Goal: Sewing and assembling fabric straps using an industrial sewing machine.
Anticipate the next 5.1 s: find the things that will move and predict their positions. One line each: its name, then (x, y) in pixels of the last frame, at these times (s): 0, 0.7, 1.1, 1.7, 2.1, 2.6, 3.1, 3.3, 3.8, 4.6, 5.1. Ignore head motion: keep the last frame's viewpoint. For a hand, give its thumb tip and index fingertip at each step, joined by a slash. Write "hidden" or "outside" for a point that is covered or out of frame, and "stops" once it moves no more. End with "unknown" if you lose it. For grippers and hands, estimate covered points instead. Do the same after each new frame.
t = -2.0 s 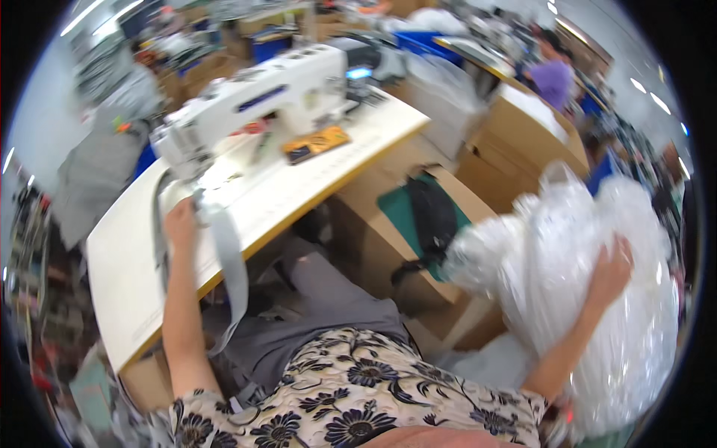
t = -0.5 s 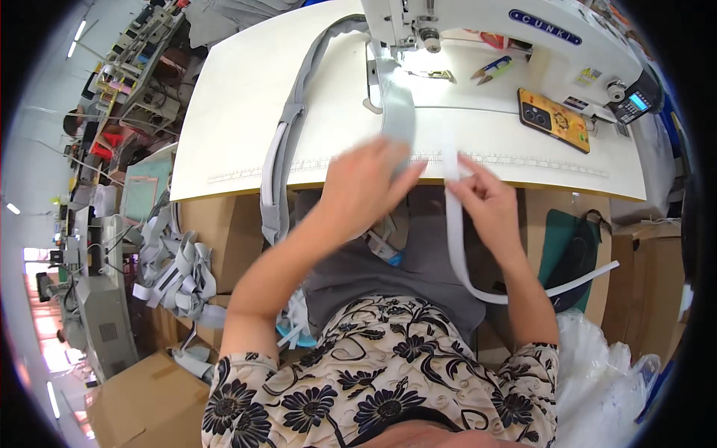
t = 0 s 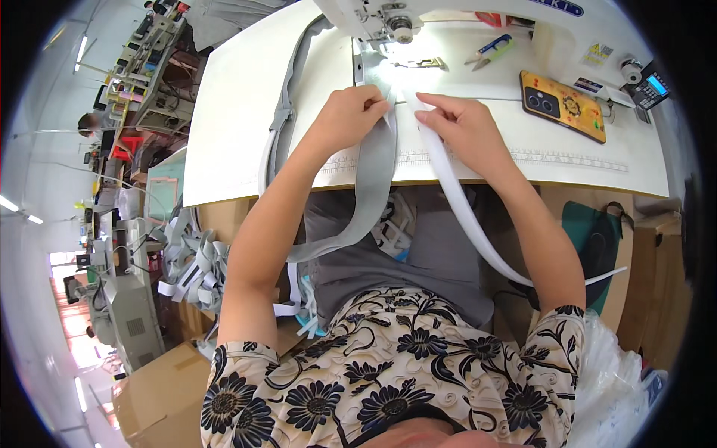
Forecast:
gray fabric strap loop: (378, 157) (366, 206) (377, 183) (375, 168) (387, 172) (389, 165) (380, 122) (382, 174) (384, 131) (391, 156) (387, 163)
white padding strip: (465, 218) (474, 168) (457, 192) (459, 185) (460, 189) (481, 172) (455, 234) (458, 229) (458, 242) (455, 251) (453, 257)
left hand: (385, 108)/(377, 110) (393, 130)/(379, 119) (381, 119)/(374, 118) (377, 112)/(372, 109) (392, 125)/(388, 116) (396, 131)/(390, 121) (389, 172)/(381, 164) (377, 168)/(372, 166) (388, 172)/(385, 161) (401, 200)/(401, 201) (391, 200)/(387, 192)
right hand: (422, 116)/(419, 98) (386, 84)/(388, 74) (391, 100)/(390, 97) (393, 91)/(405, 97) (400, 85)/(407, 90) (397, 70)/(403, 72) (394, 128)/(399, 118) (392, 132)/(401, 129) (405, 162)/(403, 157) (421, 164)/(406, 150) (415, 154)/(397, 139)

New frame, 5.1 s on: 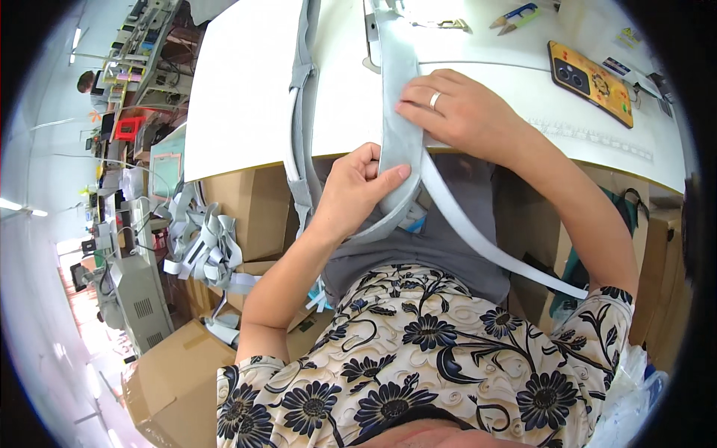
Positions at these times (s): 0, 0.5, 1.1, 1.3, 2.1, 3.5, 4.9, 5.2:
gray fabric strap loop: (401, 129) (392, 135) (404, 146) (404, 146) (418, 147) (408, 140) (404, 154) (386, 153)
white padding strip: (470, 235) (455, 227) (460, 230) (461, 229) (511, 205) (446, 218) (428, 255) (411, 255)
left hand: (405, 171)/(401, 161) (395, 34)/(376, 37) (416, 75)/(377, 34) (416, 67)/(381, 31) (402, 266)/(403, 244) (412, 190)/(395, 165) (405, 131)/(401, 137) (398, 121)/(392, 125)
right hand: (432, 120)/(412, 104) (424, 125)/(411, 108) (439, 144)/(428, 121) (439, 146)/(428, 123) (419, 198)/(413, 187) (446, 188)/(445, 193) (408, 172)/(408, 197) (399, 175)/(401, 181)

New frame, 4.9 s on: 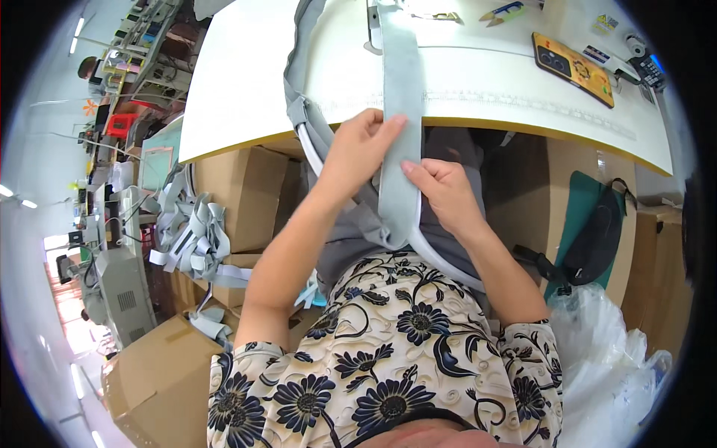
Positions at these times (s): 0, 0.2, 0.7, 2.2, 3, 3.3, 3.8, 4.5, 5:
gray fabric strap loop: (401, 146) (384, 144) (377, 129) (397, 132) (360, 126) (384, 113) (382, 184) (395, 199) (389, 198)
white padding strip: (423, 246) (407, 245) (397, 247) (436, 216) (415, 187) (435, 143) (435, 143) (437, 161) (429, 194)
left hand: (404, 122)/(398, 130) (396, 113)/(389, 119) (394, 51)/(367, 54) (406, 70)/(379, 30) (327, 159)/(323, 115) (387, 201)/(386, 154) (396, 155)/(374, 120) (404, 160)/(390, 128) (394, 157)/(388, 151)
right hand: (405, 163)/(403, 188) (396, 164)/(397, 172) (395, 182)/(386, 162) (431, 134)/(424, 116) (417, 64)/(425, 67) (407, 174)/(413, 183) (400, 159)/(383, 171) (439, 145)/(436, 151) (419, 147)/(420, 146)

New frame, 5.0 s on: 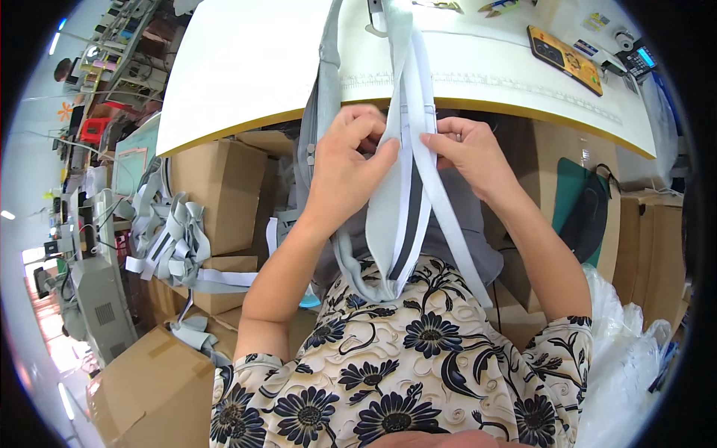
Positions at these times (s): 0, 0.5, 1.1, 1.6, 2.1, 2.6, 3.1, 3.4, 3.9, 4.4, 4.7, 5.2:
gray fabric strap loop: (390, 190) (399, 149) (391, 133) (386, 136) (397, 130) (405, 127) (403, 103) (405, 105) (393, 99) (398, 87) (393, 52) (396, 68)
white padding strip: (431, 185) (435, 236) (430, 246) (415, 261) (439, 235) (454, 194) (467, 159) (468, 166) (448, 148) (443, 180) (429, 179) (439, 189)
left hand: (397, 147)/(389, 141) (398, 143)/(386, 133) (395, 142)/(378, 151) (403, 49)/(371, 29) (409, 56)/(374, 15) (411, 69)/(381, 33) (404, 32)/(376, 8) (407, 51)/(377, 15) (399, 81)/(373, 55) (402, 158)/(391, 146) (402, 100)/(384, 95) (403, 114)/(400, 108)
right hand: (421, 137)/(419, 137) (411, 118)/(404, 141) (421, 140)/(410, 120) (418, 155)/(409, 134) (436, 129)/(422, 103) (439, 93)/(427, 68) (432, 60)/(423, 48) (431, 65)/(426, 56) (436, 64)/(427, 52) (423, 96)/(411, 85) (423, 103)/(412, 91) (429, 102)/(421, 85)

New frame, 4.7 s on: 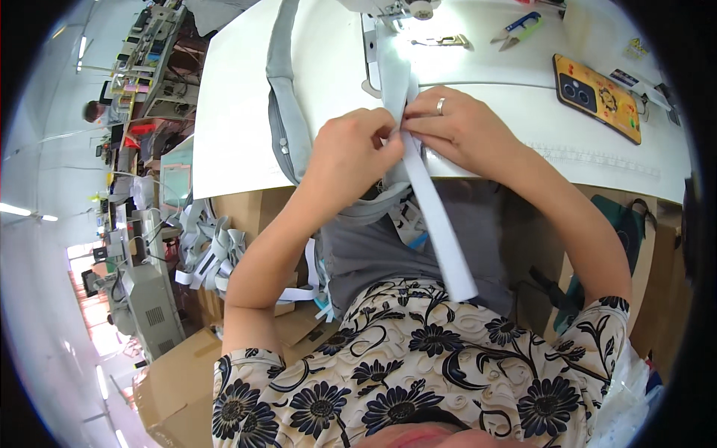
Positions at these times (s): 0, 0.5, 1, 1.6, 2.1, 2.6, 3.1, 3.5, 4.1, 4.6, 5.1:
gray fabric strap loop: (392, 90) (396, 106) (401, 148) (415, 149) (400, 144) (403, 121) (389, 127) (293, 106) (376, 139) (389, 85) (384, 103)
white padding strip: (435, 213) (444, 223) (453, 239) (485, 204) (469, 191) (464, 203) (453, 141) (414, 95) (361, 107) (360, 143) hidden
blue and green thread snips: (518, 30) (518, 30) (518, 30) (518, 30) (518, 30) (518, 30) (518, 30) (480, 31) (422, 75) (439, 55) (518, 34)
left hand: (404, 140)/(388, 135) (406, 153)/(403, 148) (400, 105)/(379, 75) (417, 109)/(390, 69) (408, 96)/(379, 64) (410, 130)/(384, 97) (393, 87)/(375, 63) (416, 112)/(424, 94) (384, 112)/(387, 100) (380, 147)/(385, 135) (407, 187)/(410, 157)
right hand: (427, 138)/(415, 128) (432, 137)/(422, 122) (427, 108)/(422, 96) (438, 100)/(431, 84) (435, 127)/(427, 111) (439, 127)/(432, 117) (488, 65)/(485, 56) (494, 50)/(492, 36) (430, 85)/(427, 69) (451, 70)/(454, 63) (425, 81)/(408, 72)

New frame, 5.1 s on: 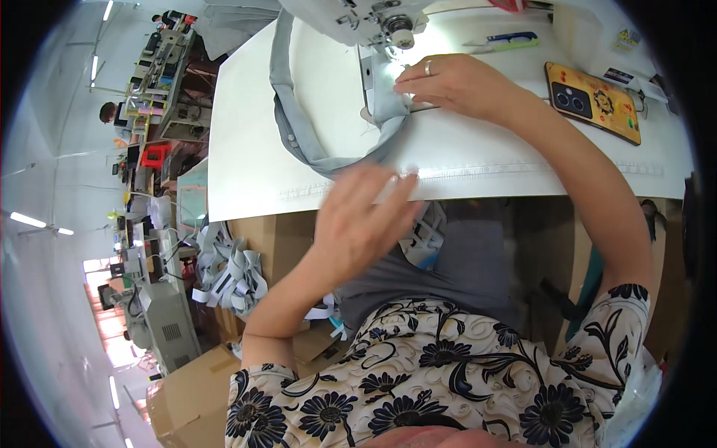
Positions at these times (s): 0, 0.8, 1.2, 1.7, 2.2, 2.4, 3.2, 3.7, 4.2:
gray fabric strap loop: (387, 123) (405, 122) (408, 136) (401, 134) (401, 137) (405, 132) (405, 135) stops
left hand: (412, 203)/(412, 173) (407, 168)/(415, 144) (407, 98)/(394, 108) (393, 104)/(387, 122) (396, 100)/(392, 112) (399, 96)/(393, 111) (405, 101)/(387, 115) stops
right hand: (423, 98)/(407, 91) (429, 112)/(413, 102) (430, 109)/(423, 102) (424, 89)/(415, 78) (421, 77)/(415, 82) (414, 84)/(403, 75) (432, 93)/(422, 81) (426, 105)/(417, 97) (442, 102)/(424, 91)

